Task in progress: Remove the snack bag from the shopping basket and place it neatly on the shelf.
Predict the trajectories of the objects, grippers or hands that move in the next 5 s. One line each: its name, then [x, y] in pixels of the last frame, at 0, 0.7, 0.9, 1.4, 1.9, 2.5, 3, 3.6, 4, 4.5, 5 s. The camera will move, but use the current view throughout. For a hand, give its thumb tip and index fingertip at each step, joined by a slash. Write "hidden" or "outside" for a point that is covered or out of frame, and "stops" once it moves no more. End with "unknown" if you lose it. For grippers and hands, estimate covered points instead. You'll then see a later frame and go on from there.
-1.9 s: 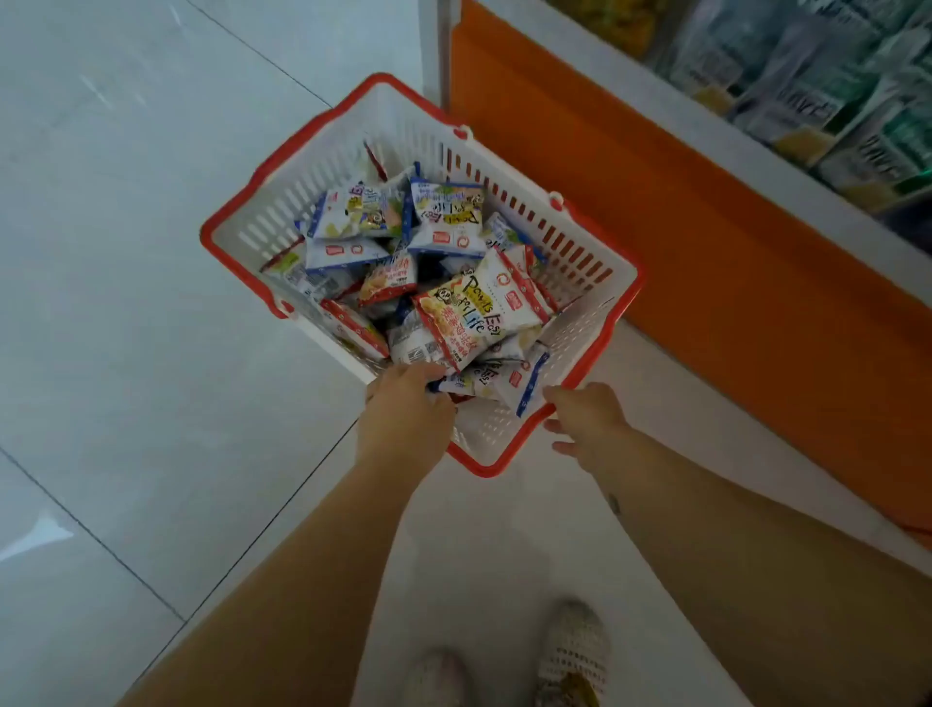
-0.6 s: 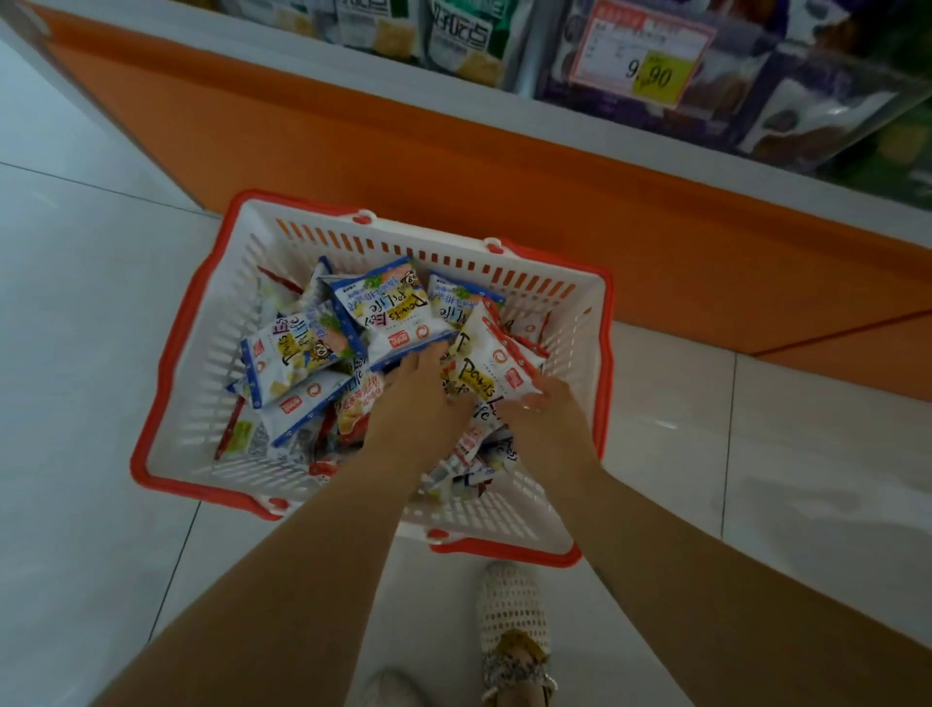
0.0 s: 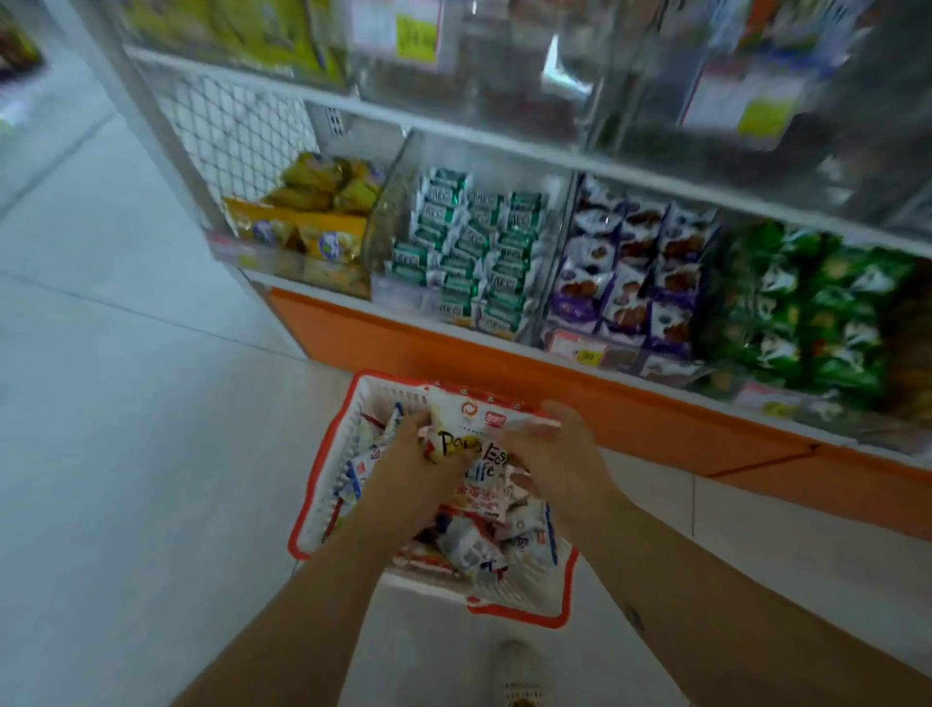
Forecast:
red and white snack bag: [475, 446] outside outside outside outside outside outside stops
red and white snack bag: [422, 560] [422, 560] [422, 560] [422, 560] [422, 560] [422, 560] [422, 560] [422, 560] [422, 560] [432, 547] [411, 396]
red and white snack bag: [469, 545] [469, 545] [469, 545] [469, 545] [469, 545] [469, 545] [469, 545] [469, 545] [469, 545] [460, 545] [492, 381]
left hand: [475, 450]/[447, 421] outside outside outside outside outside outside [415, 423]/[429, 420] [415, 534]/[428, 526] [406, 542]/[415, 542] [401, 390]/[406, 393]
right hand: [486, 426]/[519, 401] outside outside outside outside outside outside [476, 437]/[471, 433] [474, 540]/[492, 522] [464, 549]/[477, 539] [513, 398]/[516, 381]

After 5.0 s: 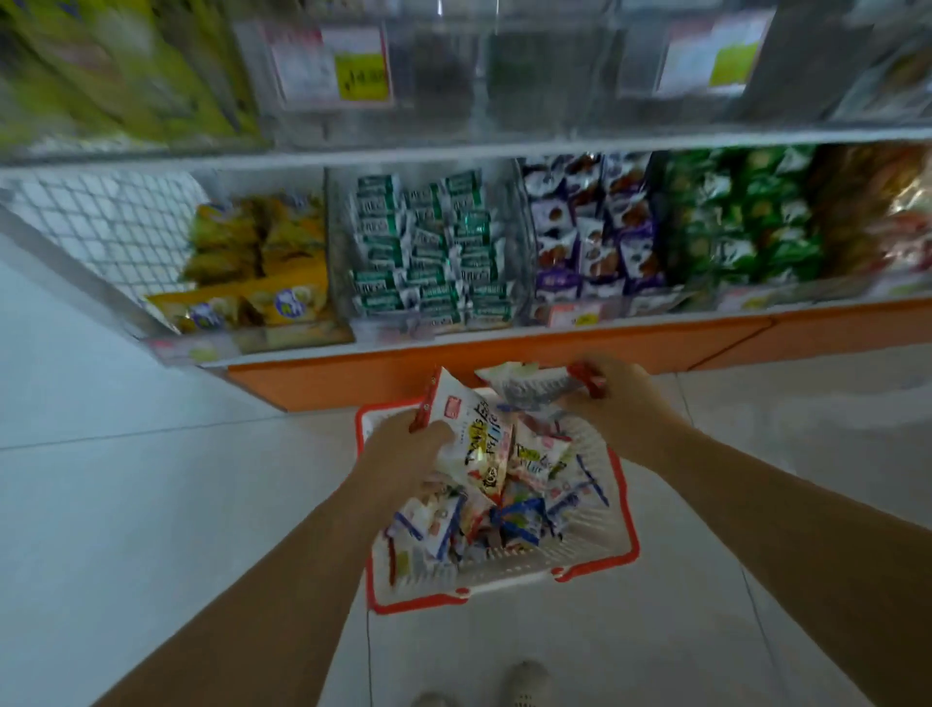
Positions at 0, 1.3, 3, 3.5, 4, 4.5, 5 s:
red and white snack bag: [469, 434] outside outside outside outside outside outside
red and white snack bag: [536, 388] outside outside outside stops
left hand: [452, 431]/[456, 431] outside outside outside [410, 4]/outside outside [407, 203]/[420, 180]
right hand: [559, 395]/[556, 378] outside outside unknown

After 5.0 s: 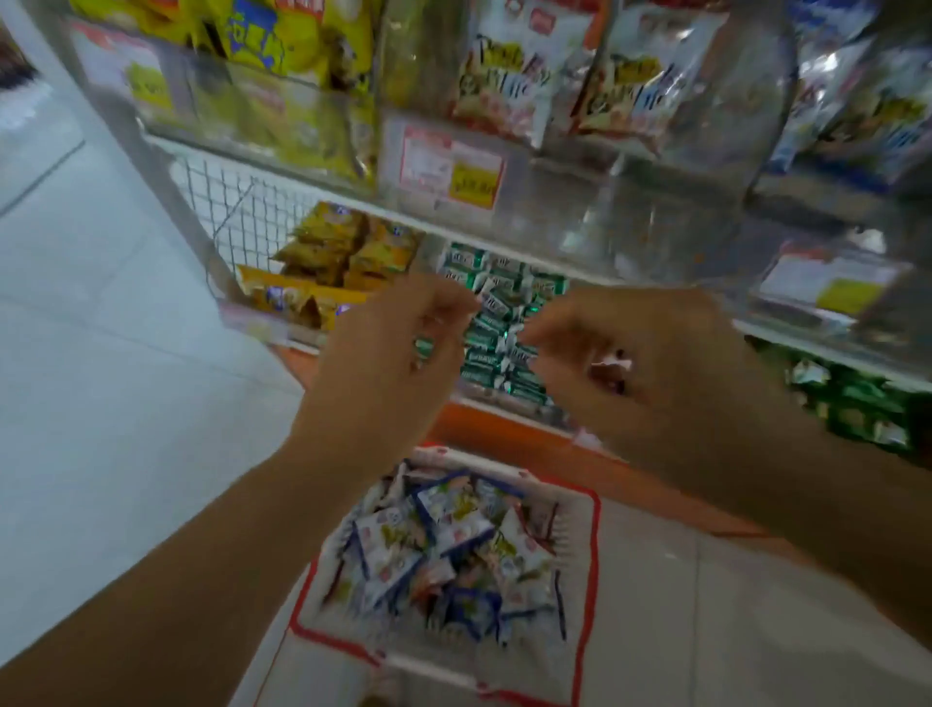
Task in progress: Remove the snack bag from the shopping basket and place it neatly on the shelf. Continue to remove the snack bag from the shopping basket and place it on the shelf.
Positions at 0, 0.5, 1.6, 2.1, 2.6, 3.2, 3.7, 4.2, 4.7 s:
red and white snack bag: [515, 548] [515, 548] [521, 573] [543, 479] [581, 306] outside [632, 96] [621, 36] [621, 36]
red and white snack bag: [431, 579] [442, 579] [457, 583] [457, 514] [495, 445] outside outside outside [627, 123]
left hand: [460, 319]/[480, 304] [441, 587]/[444, 579] [455, 603]/[456, 608] [473, 519]/[426, 462] [442, 355]/[441, 279] outside outside [554, 11]/outside [580, 136]/[566, 129]
right hand: [533, 364]/[510, 348] [535, 567]/[547, 565] [515, 581]/[522, 558] [547, 482]/[521, 467] [584, 323]/[582, 292] outside [633, 115]/[641, 52] outside [632, 137]/[645, 86]

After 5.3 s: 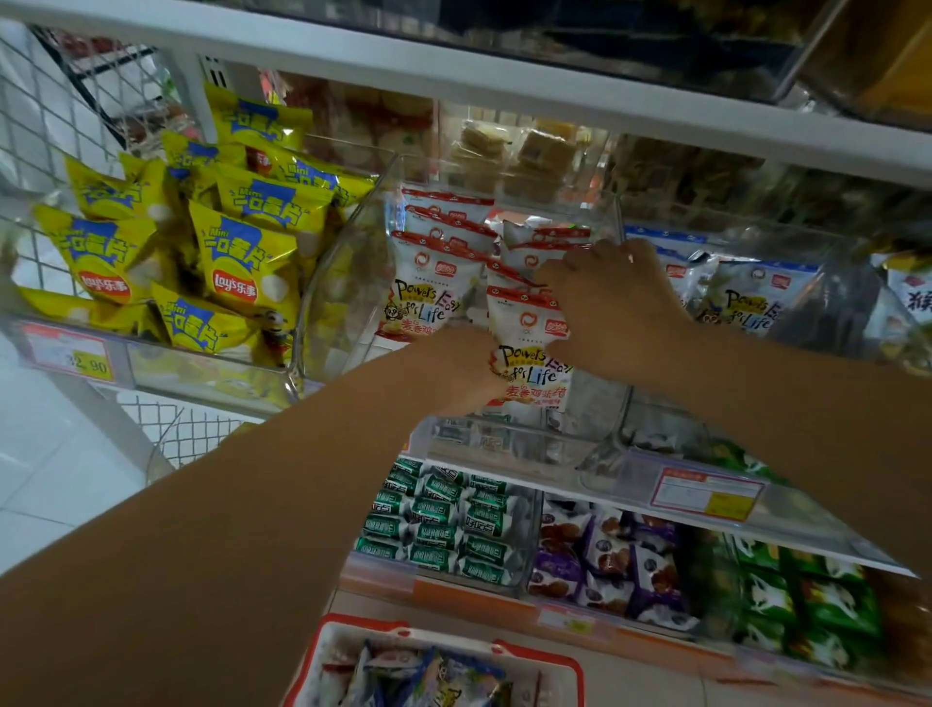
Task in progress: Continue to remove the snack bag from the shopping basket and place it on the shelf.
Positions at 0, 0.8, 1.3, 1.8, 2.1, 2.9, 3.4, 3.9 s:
blue and white snack bag: [451, 684] [451, 684] [450, 681] [452, 650] [460, 641] [439, 692] [433, 641] [438, 582]
left hand: [508, 379]/[506, 385] outside outside outside/[350, 694] outside/[341, 702] outside [395, 674]/[397, 676] outside/[399, 598]
right hand: [544, 345]/[541, 273] outside outside [446, 705]/[460, 694] [452, 691]/[462, 678] outside/[409, 685] outside/[423, 673] [440, 700]/[448, 605]

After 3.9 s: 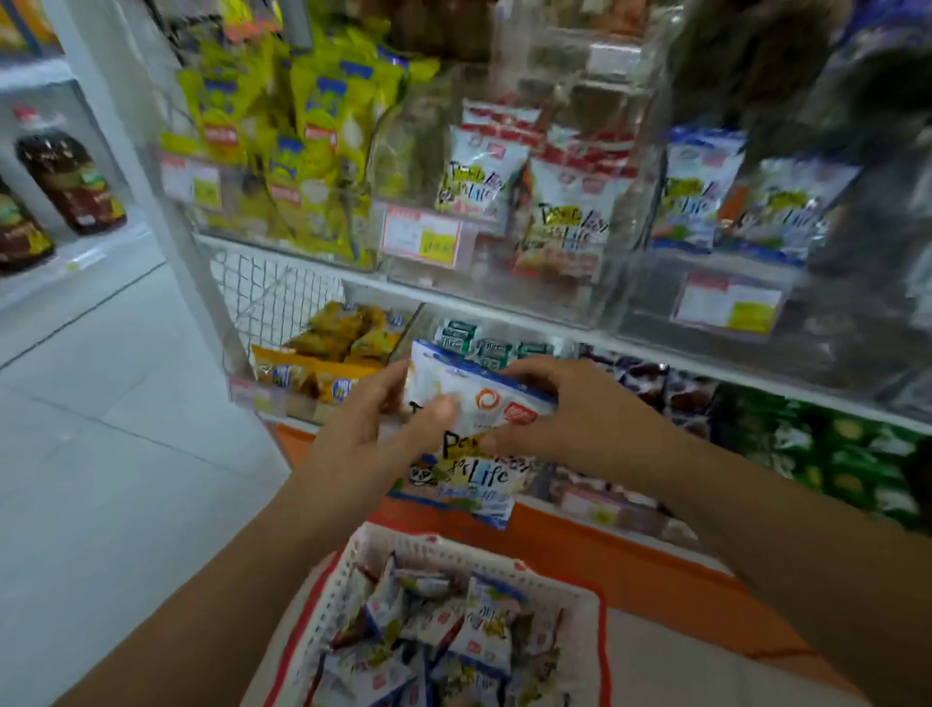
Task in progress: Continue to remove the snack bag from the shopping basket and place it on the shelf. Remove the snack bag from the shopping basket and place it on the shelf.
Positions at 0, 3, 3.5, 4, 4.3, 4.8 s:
blue and white snack bag: [430, 423] [788, 177] [786, 170] outside hidden hidden
blue and white snack bag: [472, 434] [789, 247] [796, 239] [818, 225] stops
left hand: [456, 406]/[440, 363] [805, 265]/[775, 225] [790, 245]/[739, 190] [769, 248]/[804, 199] [569, 484]/[585, 452] [459, 690]/[462, 665]
right hand: [471, 438]/[482, 386] [829, 252]/[799, 144] [831, 238]/[818, 134] [826, 268]/[805, 251] [592, 502]/[570, 492] [538, 691]/[546, 680]

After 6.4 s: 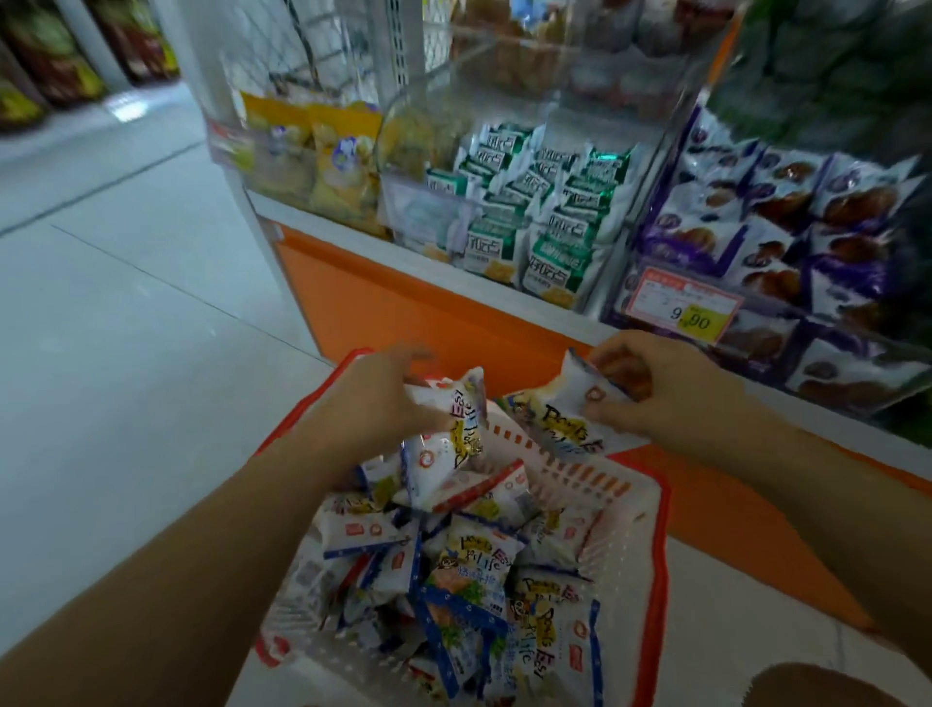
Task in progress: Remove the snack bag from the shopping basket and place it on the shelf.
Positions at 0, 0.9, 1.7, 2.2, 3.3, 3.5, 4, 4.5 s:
blue and white snack bag: [444, 434] outside outside hidden outside outside outside outside
left hand: [455, 421]/[437, 349] outside unknown
right hand: [577, 408]/[580, 367] outside unknown

